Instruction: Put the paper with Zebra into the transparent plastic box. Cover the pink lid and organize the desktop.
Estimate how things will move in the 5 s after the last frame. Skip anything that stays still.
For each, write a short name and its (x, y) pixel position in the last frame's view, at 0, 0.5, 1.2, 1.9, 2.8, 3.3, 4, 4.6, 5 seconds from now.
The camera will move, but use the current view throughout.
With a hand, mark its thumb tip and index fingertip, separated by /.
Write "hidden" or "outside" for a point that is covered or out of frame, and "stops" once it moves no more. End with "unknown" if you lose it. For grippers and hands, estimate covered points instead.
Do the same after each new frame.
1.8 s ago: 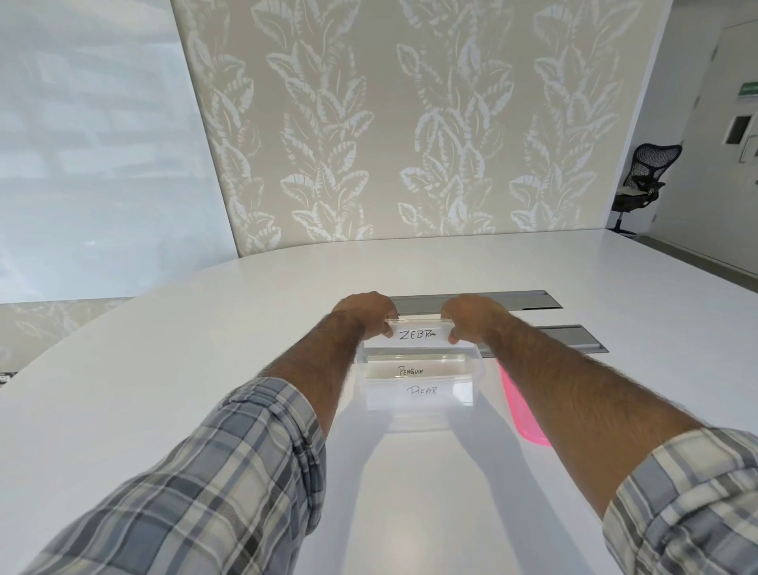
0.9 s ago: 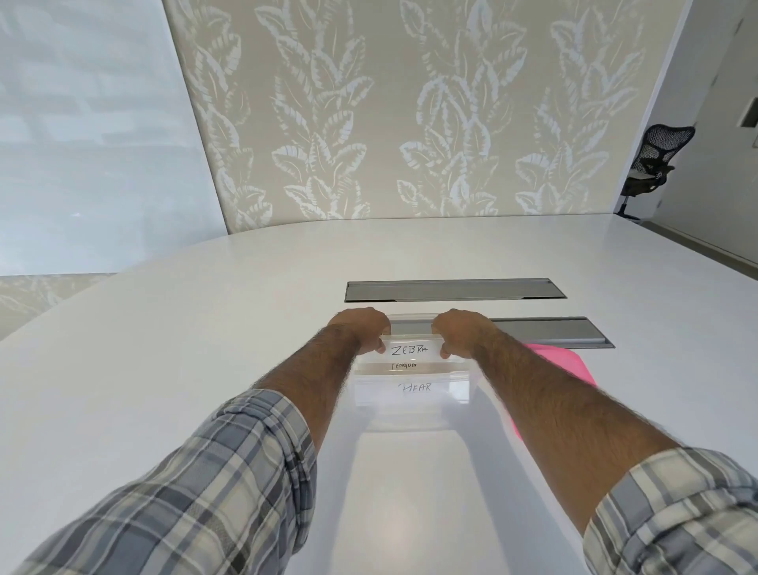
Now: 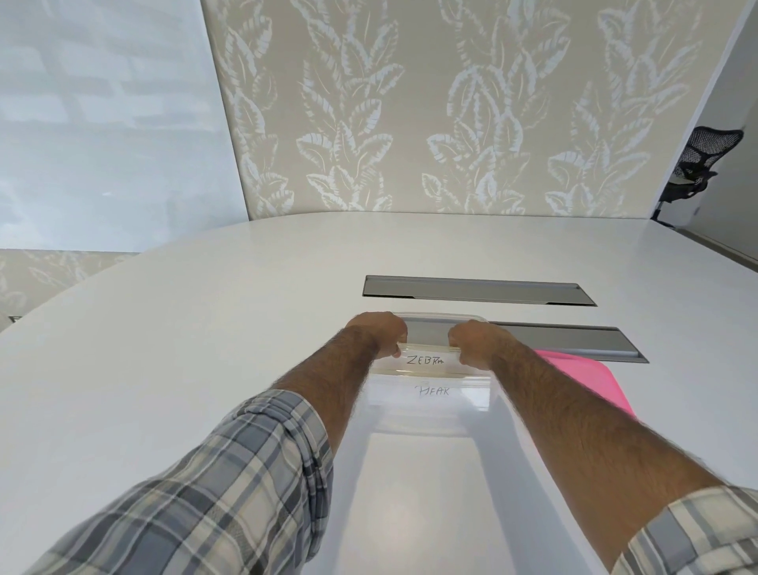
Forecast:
pink plastic lid: (578, 388) (578, 388) (578, 388) (598, 419) (623, 399) (637, 367) (464, 315) (413, 338) (434, 341)
left hand: (396, 350)/(400, 337) (400, 348)/(404, 339) (533, 338)/(532, 336) (576, 424)/(535, 396) (582, 391)/(558, 372) (567, 341)/(568, 317) (383, 298)/(378, 315) (341, 324)/(339, 329) (362, 329)/(357, 336)
right hand: (474, 345)/(461, 347) (475, 341)/(459, 340) (581, 371)/(574, 355) (661, 458)/(683, 461) (648, 433)/(667, 441) (690, 364)/(701, 375) (537, 295)/(544, 303) (481, 325)/(510, 337) (491, 334)/(515, 339)

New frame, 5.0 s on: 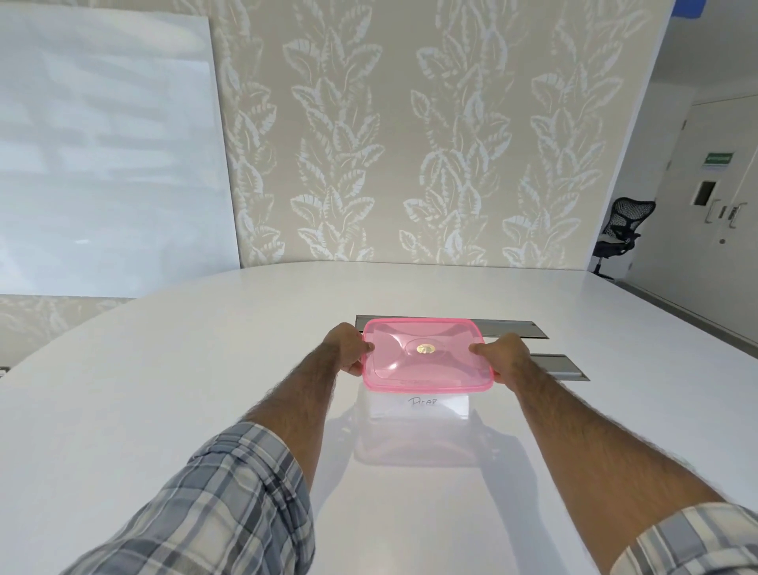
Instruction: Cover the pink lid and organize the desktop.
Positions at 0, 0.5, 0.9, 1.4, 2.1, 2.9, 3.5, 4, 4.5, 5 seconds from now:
pink plastic lid: (426, 353) (427, 358) (422, 358) (420, 363) stops
left hand: (368, 348)/(363, 354) (368, 353)/(366, 357) (366, 351)/(363, 356) (367, 358)/(360, 362) (369, 349)/(368, 349) (371, 331)/(364, 340) (365, 334)/(363, 341) (367, 334)/(366, 342) (420, 349)/(391, 335) (430, 359)/(415, 338)
right hand: (467, 350)/(485, 355) (469, 358)/(483, 363) (464, 357)/(479, 361) (462, 363)/(475, 365) (464, 361)/(473, 364) stops

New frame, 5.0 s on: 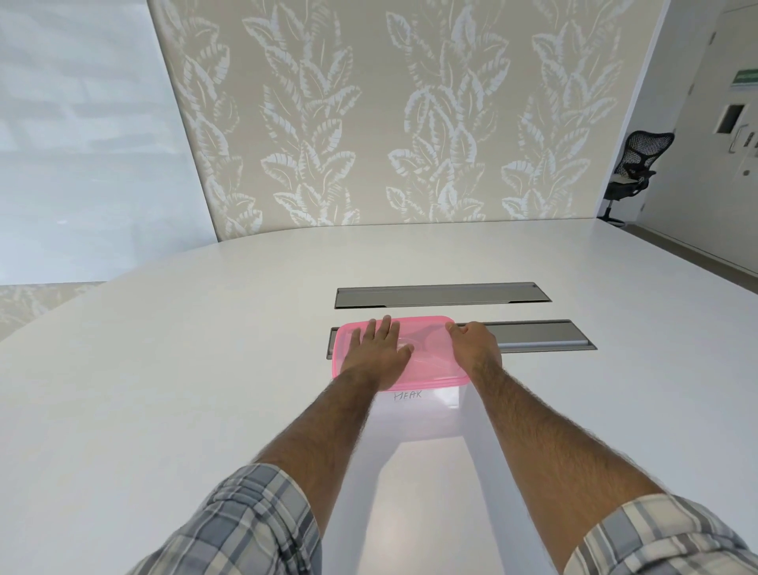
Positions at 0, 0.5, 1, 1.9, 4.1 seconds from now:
left hand: (408, 344)/(393, 318) (419, 350)/(392, 319) (420, 351)/(393, 320) (421, 351)/(395, 319) (409, 343)/(379, 312)
right hand: (451, 321)/(458, 339) (446, 311)/(453, 321) (439, 303)/(449, 317) (447, 316)/(459, 340) (430, 307)/(436, 319)

